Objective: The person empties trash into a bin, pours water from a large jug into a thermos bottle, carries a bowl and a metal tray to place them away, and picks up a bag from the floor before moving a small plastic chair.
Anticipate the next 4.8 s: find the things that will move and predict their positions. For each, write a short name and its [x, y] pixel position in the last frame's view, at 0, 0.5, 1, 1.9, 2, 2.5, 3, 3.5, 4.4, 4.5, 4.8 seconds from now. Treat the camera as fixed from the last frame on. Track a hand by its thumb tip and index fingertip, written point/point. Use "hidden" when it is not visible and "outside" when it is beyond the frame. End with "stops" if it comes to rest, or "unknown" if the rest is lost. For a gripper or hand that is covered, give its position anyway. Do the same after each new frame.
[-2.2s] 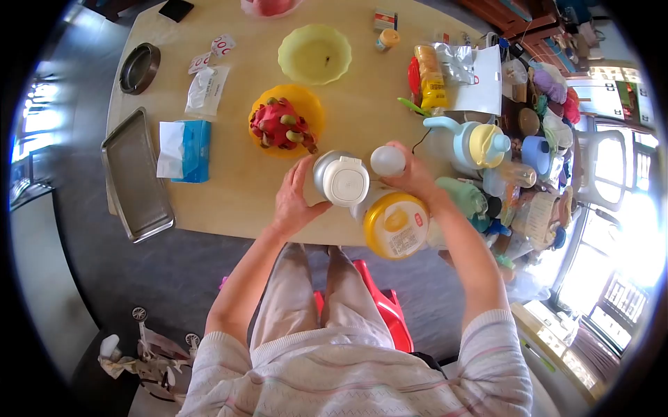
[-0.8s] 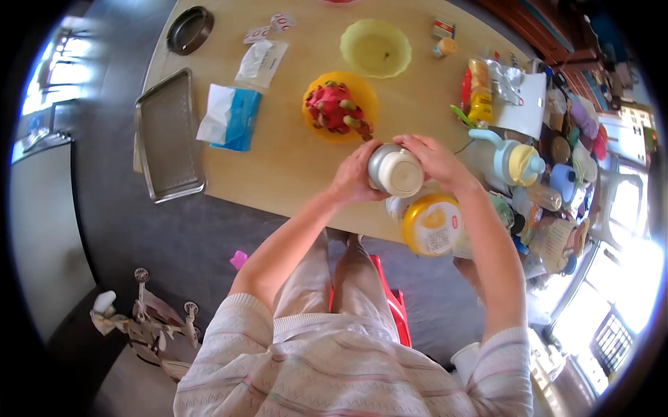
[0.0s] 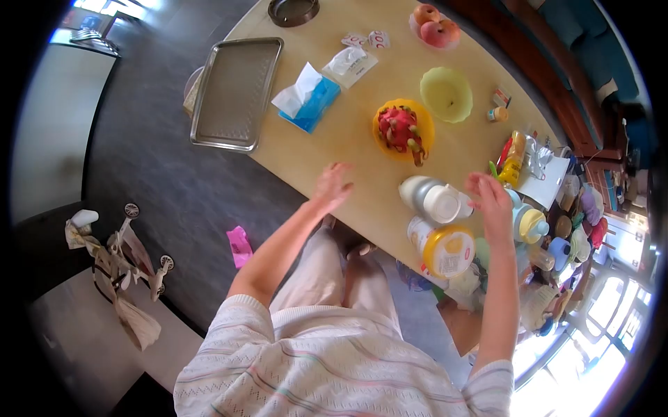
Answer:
light green scalloped bowl: [446, 94] [446, 94] [446, 94] [445, 88] [439, 77] [174, 146] [207, 293] [185, 275] [130, 204] [116, 182] [95, 103]
rectangular metal tray: [236, 94] [236, 94] [236, 94] [236, 94] [236, 94] [236, 94] [236, 94] [236, 94] [146, 46] [140, 37] [139, 22]
small white packet with red print: [354, 41] [354, 41] [362, 40] [383, 38] [383, 38] [383, 38] [383, 38] [383, 38] hidden hidden hidden
left hand: [350, 185]/[349, 165] [338, 56]/[341, 52] [352, 37]/[349, 38] [425, 85]/[420, 79] [413, 77]/[411, 74] [184, 170]/[183, 164] [214, 307]/[214, 306] [186, 292]/[187, 289] [129, 219]/[130, 219] [115, 195]/[116, 195] [94, 117]/[95, 116]
right hand: [482, 179]/[472, 175] [347, 215]/[342, 213] [331, 203]/[328, 202] [339, 213]/[337, 211] [339, 213]/[336, 211] [320, 213]/[319, 213] [268, 212]/[274, 211] [260, 150]/[267, 150] [139, 54]/[137, 58] [132, 45]/[129, 50] [133, 25]/[130, 30]

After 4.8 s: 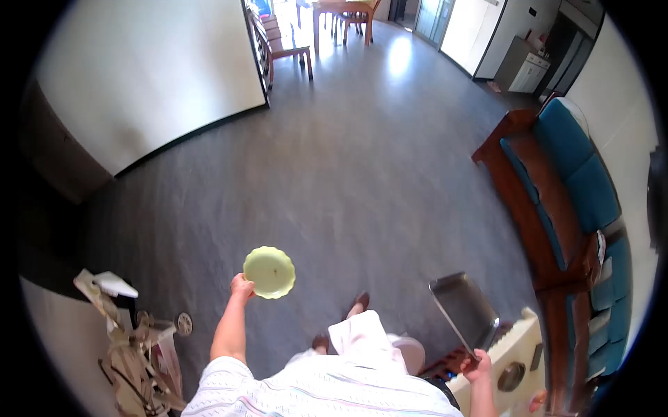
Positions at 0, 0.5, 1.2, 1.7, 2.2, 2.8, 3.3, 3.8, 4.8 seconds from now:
light green scalloped bowl: [269, 272] [276, 225] [350, 56] [344, 72] [394, 14] [394, 7] outside outside outside
rectangular metal tray: [464, 313] [471, 207] [455, 111] [445, 68] [442, 49] [435, 31] [429, 21] [406, 8] outside
left hand: [250, 282]/[250, 278] [264, 241]/[261, 241] [337, 66]/[336, 66] [336, 76]/[333, 77] [387, 20]/[387, 21] [388, 11]/[388, 12] outside outside outside
right hand: [477, 349]/[471, 352] [483, 220]/[482, 222] [467, 115]/[465, 115] [455, 68]/[454, 67] [450, 48]/[450, 47] [442, 28]/[442, 28] [434, 17]/[433, 17] [413, 3]/[413, 3] outside

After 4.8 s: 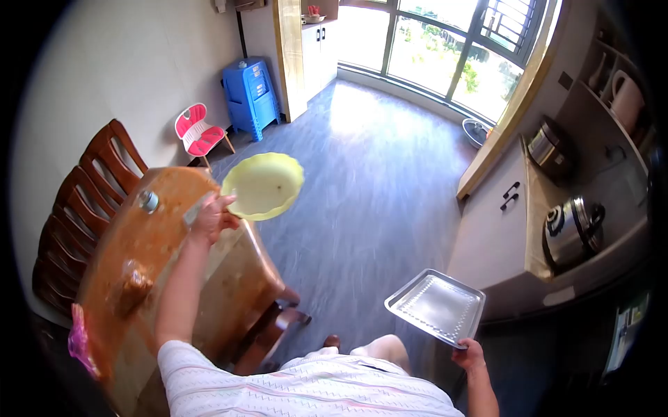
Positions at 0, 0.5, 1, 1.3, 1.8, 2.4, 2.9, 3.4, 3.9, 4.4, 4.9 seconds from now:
light green scalloped bowl: [262, 187] [309, 124] [307, 65] [329, 37] [322, 14] outside outside hidden hidden hidden hidden
rectangular metal tray: [436, 306] [440, 194] [417, 126] [416, 110] [402, 80] [396, 76] [379, 57] [375, 57] [377, 61] [386, 63] [410, 66]
left hand: [229, 197]/[234, 193] [294, 128]/[294, 131] [298, 66]/[298, 68] [322, 37]/[322, 39] [317, 14]/[316, 15] outside outside outside outside outside [370, 29]/[371, 30]
right hand: [461, 342]/[460, 345] [466, 203]/[465, 206] [434, 126]/[434, 128] [428, 108]/[428, 108] [411, 77]/[410, 77] [404, 73]/[402, 72] [383, 55]/[381, 55] [376, 56]/[375, 56] [377, 60]/[375, 60] [386, 63]/[385, 63] [407, 67]/[405, 67]

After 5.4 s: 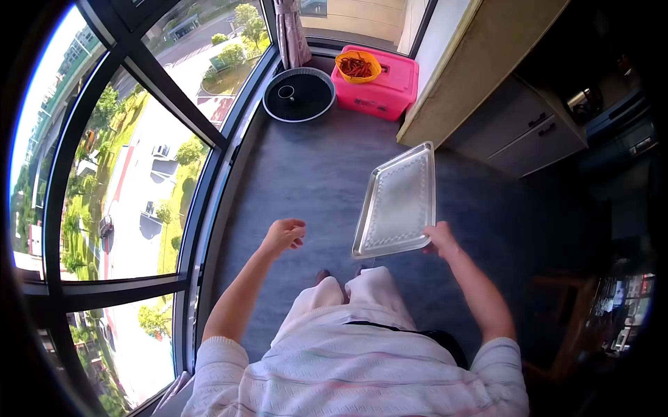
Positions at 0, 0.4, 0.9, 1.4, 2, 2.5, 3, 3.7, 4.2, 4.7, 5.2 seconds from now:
rectangular metal tray: [398, 202] [404, 145] [405, 75] [414, 55] [413, 63] [411, 67] [397, 71] [397, 71] [397, 71] [397, 71] hidden
left hand: [302, 230]/[305, 226] [433, 123]/[428, 132] [412, 67]/[412, 69] [420, 50]/[418, 50] [427, 59]/[427, 58] [428, 62]/[427, 61] [432, 69]/[429, 70] [402, 92]/[402, 96] [438, 123]/[432, 131] [505, 145]/[499, 149] [573, 197]/[570, 201]
right hand: [423, 232]/[422, 235] [437, 161]/[439, 168] [453, 107]/[450, 111] [474, 135]/[472, 139] [471, 139]/[469, 145] [466, 144]/[465, 151] [474, 145]/[472, 151] [460, 121]/[458, 124] [519, 210]/[510, 214] [537, 224]/[529, 228] [553, 252]/[545, 252]

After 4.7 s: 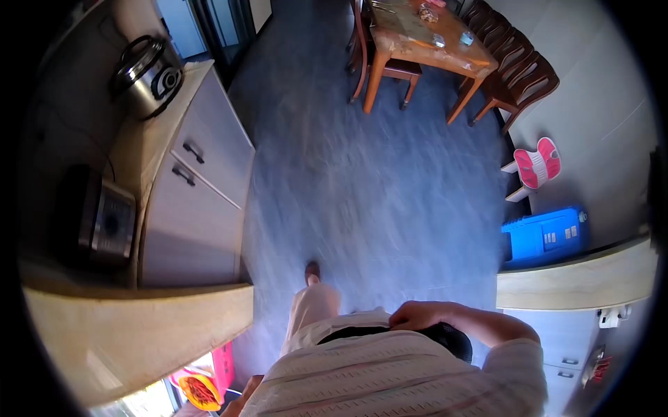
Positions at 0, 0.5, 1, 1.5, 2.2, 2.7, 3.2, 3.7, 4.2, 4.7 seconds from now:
left hand: [292, 384]/[294, 378] [315, 207]/[321, 211] unknown
right hand: [389, 333]/[390, 333] [420, 281]/[415, 284] [371, 98]/[368, 107] [316, 45]/[316, 54] [323, 7]/[317, 11] outside/[315, 0] outside/[319, 2] outside outside outside

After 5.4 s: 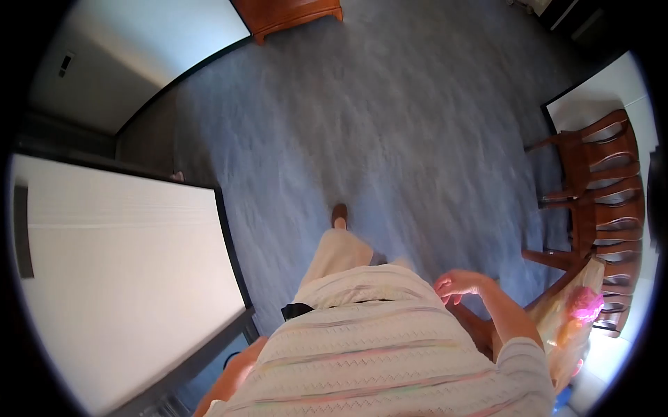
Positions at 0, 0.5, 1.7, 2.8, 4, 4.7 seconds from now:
left hand: [278, 351]/[279, 343] [294, 165]/[309, 158] outside outside outside outside
right hand: [436, 296]/[435, 297] [451, 230]/[448, 237] outside outside outside outside

